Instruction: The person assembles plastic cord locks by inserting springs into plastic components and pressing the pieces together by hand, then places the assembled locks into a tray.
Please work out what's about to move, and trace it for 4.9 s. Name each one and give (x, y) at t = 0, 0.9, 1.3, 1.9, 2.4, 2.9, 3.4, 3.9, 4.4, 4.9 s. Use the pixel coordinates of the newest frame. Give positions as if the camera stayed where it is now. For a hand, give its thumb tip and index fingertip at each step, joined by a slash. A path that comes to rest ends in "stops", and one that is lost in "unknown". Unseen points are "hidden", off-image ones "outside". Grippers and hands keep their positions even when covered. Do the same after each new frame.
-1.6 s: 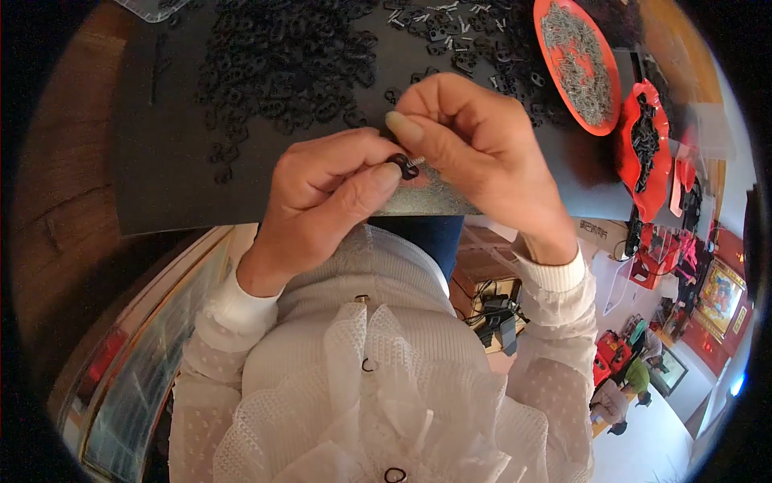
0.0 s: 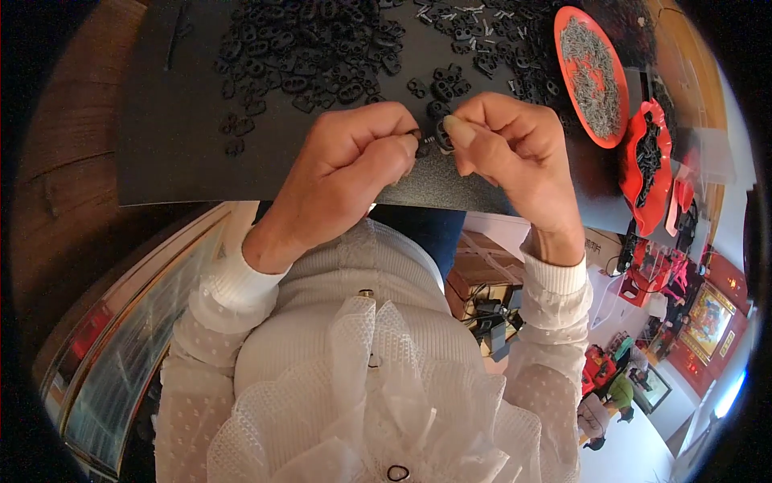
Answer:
black oval cord lock housing: (444, 133) (439, 139) (433, 121) (431, 141) (435, 141) (437, 146) (437, 160) (430, 163) stops
left hand: (407, 148)/(406, 164) (415, 152)/(410, 169) (415, 142)/(418, 154) (414, 117)/(415, 157) (418, 129)/(412, 153) (423, 136)/(411, 159) (415, 157)/(402, 168) (413, 155)/(399, 169) (410, 147)/(397, 174) (401, 148)/(384, 177)
right hand: (447, 128)/(454, 149) (448, 138)/(454, 150) (429, 149)/(448, 130) (429, 165)/(447, 139) (423, 164)/(451, 162) (424, 167)/(447, 178) (429, 187)/(452, 193) (423, 191)/(448, 165) (412, 185)/(447, 165) (408, 185)/(435, 166)

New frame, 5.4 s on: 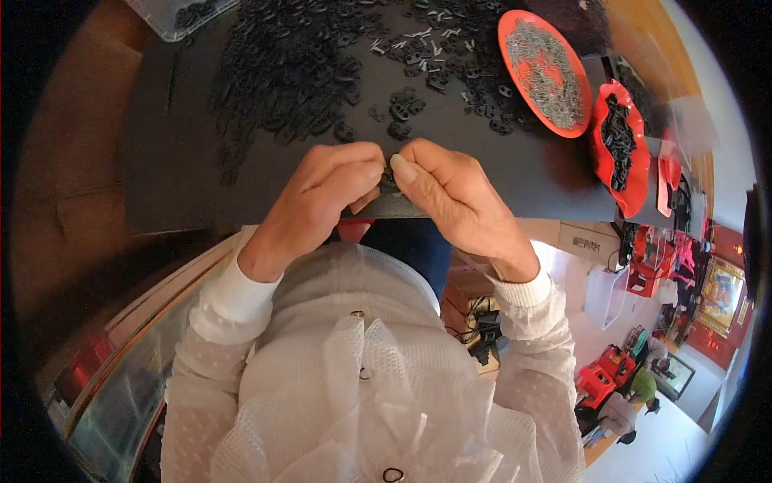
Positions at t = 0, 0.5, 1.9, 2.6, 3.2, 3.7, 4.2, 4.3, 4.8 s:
left hand: (373, 169)/(361, 194) (410, 201)/(375, 198) (403, 190)/(385, 196) (401, 198)/(383, 200) stops
right hand: (396, 169)/(409, 187) (406, 172)/(419, 210) (380, 14)/(378, 7) (406, 49)/(407, 36) (411, 53)/(408, 39) (410, 56)/(407, 42) (407, 63)/(407, 50) (420, 66)/(411, 51) (410, 64)/(409, 50)

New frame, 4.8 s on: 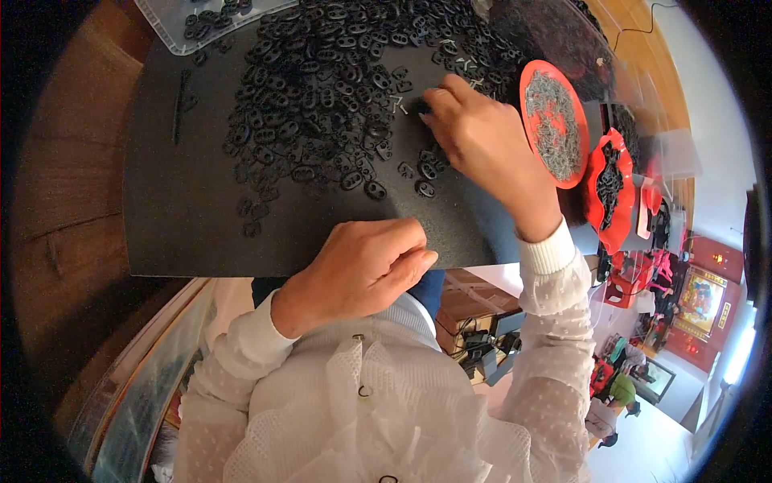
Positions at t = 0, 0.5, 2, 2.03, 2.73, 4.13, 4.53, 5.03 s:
black cord lock plunger: hidden hidden (407, 245) (409, 246) (408, 248) (406, 210) (391, 196) (408, 210)
left hand: (427, 257)/(408, 257) (415, 218)/(410, 226) (393, 248)/(380, 255) (394, 248)/(381, 255) (398, 250)/(378, 259) (391, 213)/(417, 202) (377, 190)/(415, 174) (391, 214)/(411, 210)
right hand: (438, 116)/(439, 101) (450, 195)/(446, 186) (438, 176)/(439, 167) (437, 160)/(438, 151) (418, 107)/(413, 92) (439, 182)/(443, 173) (438, 183)/(434, 169) (438, 197)/(445, 200)

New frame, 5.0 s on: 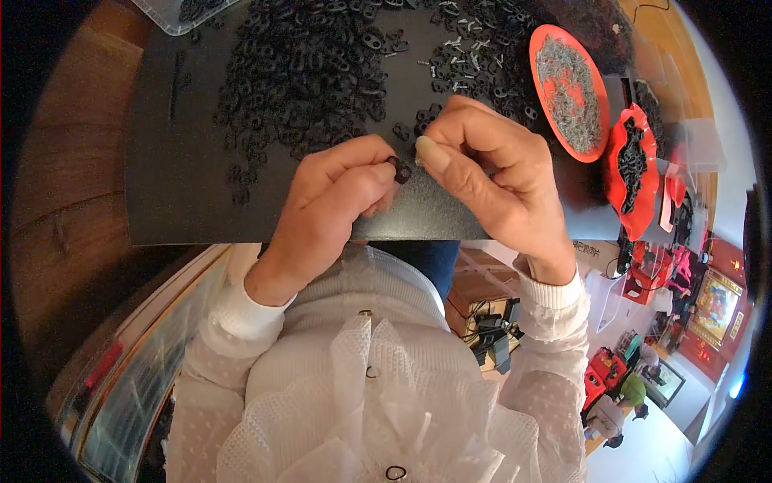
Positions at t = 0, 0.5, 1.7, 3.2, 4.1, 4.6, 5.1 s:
black cord lock plunger: (399, 170) (404, 185) (393, 186) (394, 195) (392, 166) (395, 183) (400, 181)
small metal spring: (417, 158) hidden (406, 179) (404, 190) (397, 153) (407, 172) (410, 171)
black oval cord lock housing: hidden hidden hidden (417, 20) (388, 137) (422, 151) (420, 158)
left hand: (378, 173)/(404, 172) (388, 181)/(380, 207) (381, 188)/(370, 199) (377, 195)/(370, 207) (379, 169)/(395, 174) (382, 177)/(377, 202) (389, 181)/(376, 204)
right hand: (427, 153)/(436, 157) (415, 169)/(428, 173) (439, 106)/(443, 99) (424, 21)/(422, 8) (400, 133)/(395, 132) (438, 139)/(427, 163) (430, 149)/(424, 175)

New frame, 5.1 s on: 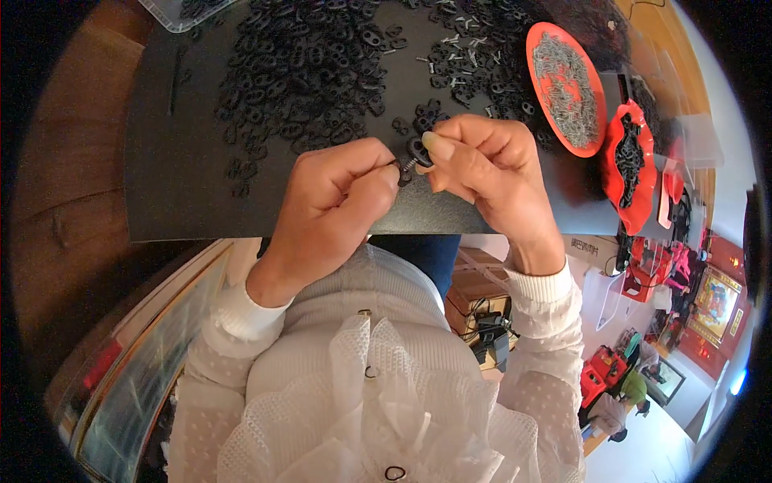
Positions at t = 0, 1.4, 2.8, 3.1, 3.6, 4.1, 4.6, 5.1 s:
black oval cord lock housing: (420, 151) (412, 169) (410, 186) (404, 185) (410, 189) (438, 218) hidden hidden
left hand: (390, 173)/(377, 197) (397, 173)/(394, 204) (389, 175)/(379, 205) (385, 178)/(373, 207) (386, 181)/(373, 208) (446, 228)/(422, 221) (434, 213)/(404, 222) (421, 209)/(388, 219)
right hand: (429, 141)/(424, 167) (403, 198)/(426, 165) (408, 211)/(418, 171) (403, 207)/(414, 181) (428, 189)/(426, 180) (454, 214)/(446, 225) (643, 169)/(641, 172) (482, 71)/(471, 43)

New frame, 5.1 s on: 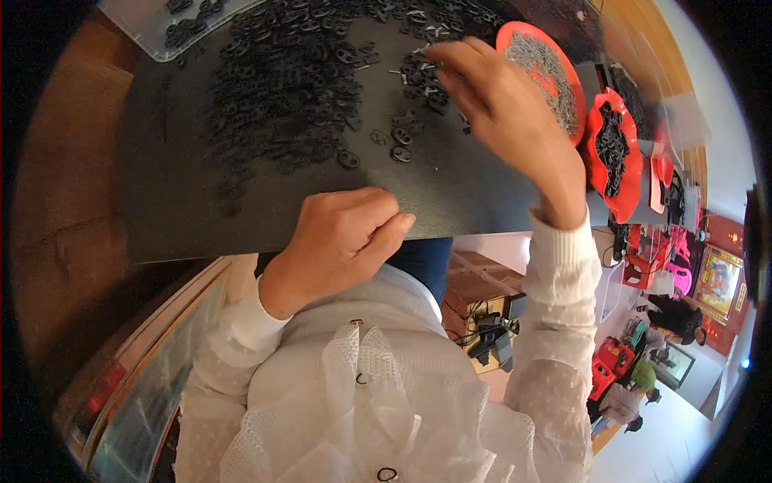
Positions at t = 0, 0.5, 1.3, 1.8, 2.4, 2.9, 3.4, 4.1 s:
black cord lock plunger: hidden hidden hidden hidden hidden (377, 200) (376, 200) (373, 183)
left hand: (404, 216)/(373, 228) (403, 214)/(369, 226) (395, 213)/(373, 221) (332, 146)/(348, 173) (373, 207)/(369, 214) (362, 200)/(345, 215) (363, 199)/(348, 212) (360, 187)/(353, 206)
right hand: (453, 78)/(440, 52) (393, 39)/(374, 26) (387, 44)/(383, 32) (367, 172)/(361, 144) (387, 188)/(399, 190) (421, 94)/(420, 83) (396, 61)/(399, 52) (387, 163)/(399, 169)

